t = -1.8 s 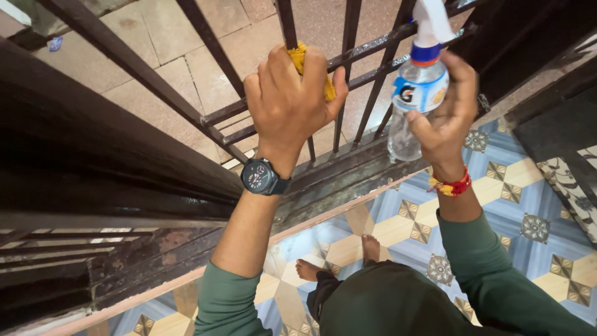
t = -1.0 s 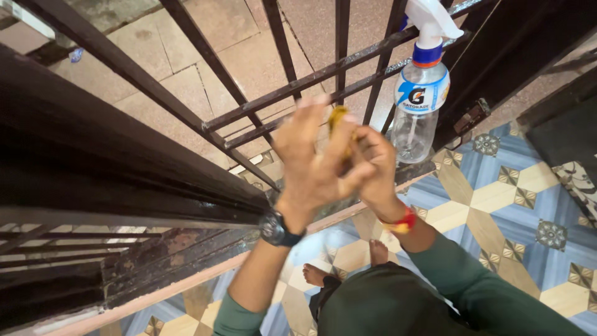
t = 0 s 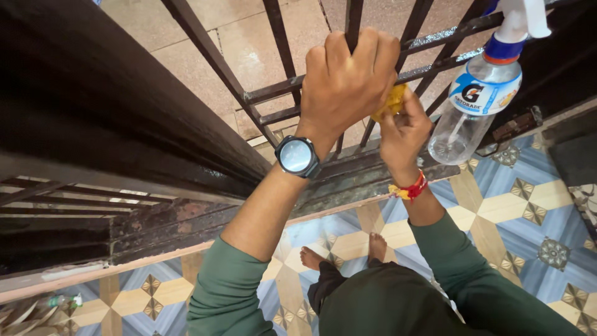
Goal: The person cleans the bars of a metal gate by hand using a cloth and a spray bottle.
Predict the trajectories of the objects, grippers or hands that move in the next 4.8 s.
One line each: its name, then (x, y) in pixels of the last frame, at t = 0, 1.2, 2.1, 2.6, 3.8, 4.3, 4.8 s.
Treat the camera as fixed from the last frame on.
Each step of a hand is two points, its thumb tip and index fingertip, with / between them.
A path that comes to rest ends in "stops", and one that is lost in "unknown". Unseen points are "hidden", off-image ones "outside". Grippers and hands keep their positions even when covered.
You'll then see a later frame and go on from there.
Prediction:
yellow cloth: (392, 101) (393, 101) (372, 127) (364, 146) (355, 172) (345, 157) (342, 167)
left hand: (371, 54)/(373, 41) (368, 55)/(366, 47) (369, 53)/(368, 47) (364, 47)/(362, 51) (354, 46)/(357, 46) (362, 45)/(359, 51) (364, 48)/(363, 51)
right hand: (386, 107)/(393, 87) (397, 85)/(389, 91) (380, 123)/(375, 110) (368, 142)/(365, 131) (357, 173)/(354, 159) (346, 168)/(340, 153) (340, 174)/(336, 162)

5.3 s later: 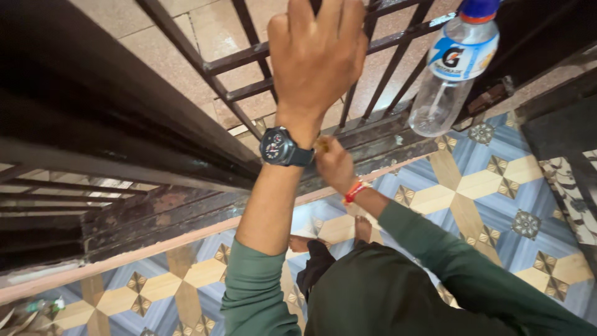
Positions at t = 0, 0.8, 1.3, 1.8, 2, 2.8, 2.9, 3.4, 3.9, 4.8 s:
yellow cloth: (321, 146) hidden hidden hidden hidden (342, 140) (351, 133) (357, 130) (372, 119) (371, 129)
left hand: (344, 20)/(347, 0) (346, 19)/(352, 7) (343, 21)/outside (353, 12)/(353, 18) (348, 21)/(349, 21) (344, 13)/(342, 11) (340, 13)/outside (338, 12)/(343, 1) (347, 15)/(345, 17) (341, 19)/(341, 17)
right hand: (320, 147)/(319, 142) (301, 150)/(312, 140) (284, 183)/(281, 161) (298, 158)/(301, 148) (313, 160)/(312, 158) (354, 150)/(344, 141) (358, 139)/(353, 133) (370, 139)/(363, 130) (375, 125)/(371, 114) (375, 136)/(373, 124)

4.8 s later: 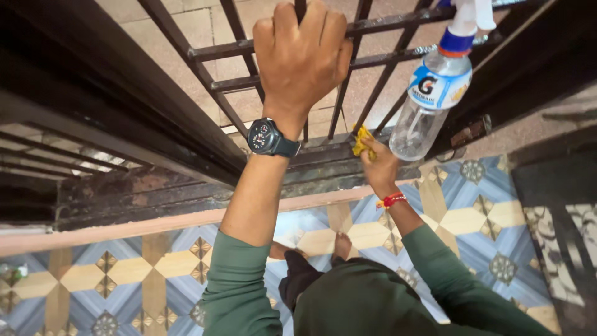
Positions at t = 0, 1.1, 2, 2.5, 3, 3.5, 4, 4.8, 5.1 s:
yellow cloth: (362, 142) (361, 134) (359, 134) (362, 128) (360, 124) (379, 138) (374, 136) (341, 135) (341, 140)
left hand: (328, 29)/(326, 27) (329, 33)/(331, 15) (328, 36)/(329, 22) (327, 33)/(327, 29) (327, 31)/(327, 31) (322, 29)/(320, 33) (317, 30)/(318, 29) (314, 26)/(315, 18) (318, 22)/(322, 12)
right hand: (365, 149)/(364, 137) (368, 141)/(368, 126) (364, 137)/(363, 126) (364, 127)/(366, 121) (363, 129)/(364, 121) (380, 145)/(381, 136) (380, 144)/(383, 136) (342, 139)/(348, 131) (339, 139)/(347, 134)

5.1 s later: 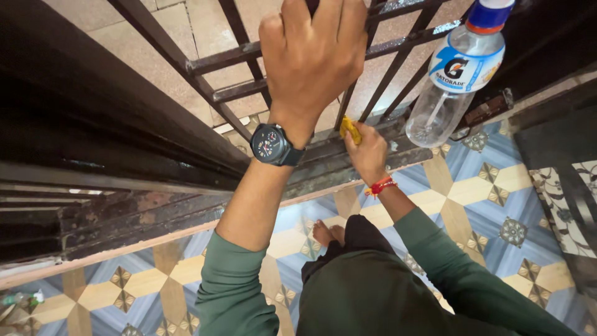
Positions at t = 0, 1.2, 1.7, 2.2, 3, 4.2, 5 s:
yellow cloth: (350, 130) (381, 133) (321, 147) (320, 154) (331, 144) (324, 148) (318, 145)
right hand: (348, 129)/(355, 122) (376, 134)/(387, 127) (325, 153)/(326, 143) (326, 157)/(328, 152) (323, 158)/(326, 140) (327, 157)/(321, 146) (324, 150)/(318, 146)

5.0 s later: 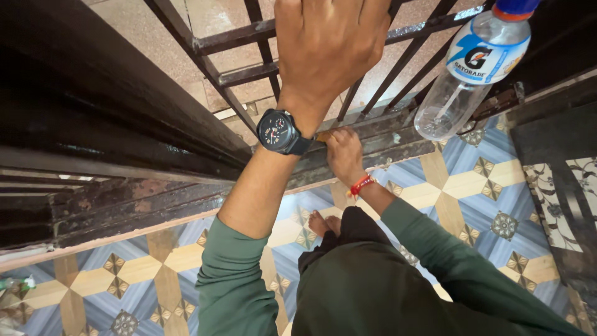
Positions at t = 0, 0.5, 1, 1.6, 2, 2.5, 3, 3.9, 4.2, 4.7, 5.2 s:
yellow cloth: (323, 137) (316, 142) hidden hidden hidden hidden hidden (322, 140) (313, 161) (320, 161) (333, 145)
right hand: (329, 142)/(323, 138) (317, 147)/(311, 142) (311, 153)/(308, 146) (301, 162)/(294, 152) (289, 167)/(283, 152) (285, 175)/(280, 158) (285, 165)/(278, 150) (324, 152)/(320, 148) (314, 163)/(307, 156) (340, 145)/(319, 147) (330, 149)/(329, 141)

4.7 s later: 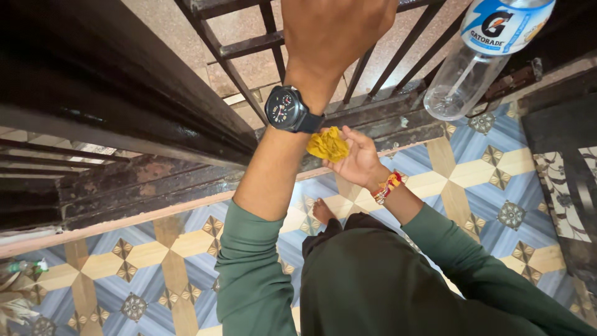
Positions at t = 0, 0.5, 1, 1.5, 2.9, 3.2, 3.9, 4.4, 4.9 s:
yellow cloth: (327, 145) (340, 129) (332, 125) (324, 123) (329, 118) (326, 124) (329, 122) (334, 122) (397, 102)
right hand: (347, 128)/(327, 130) (337, 133)/(336, 124) (339, 133)/(332, 125) (328, 129)/(324, 126) (327, 132)/(324, 124) (331, 135)/(324, 128) (333, 135)/(328, 121) (340, 126)/(332, 124) (401, 108)/(400, 101)

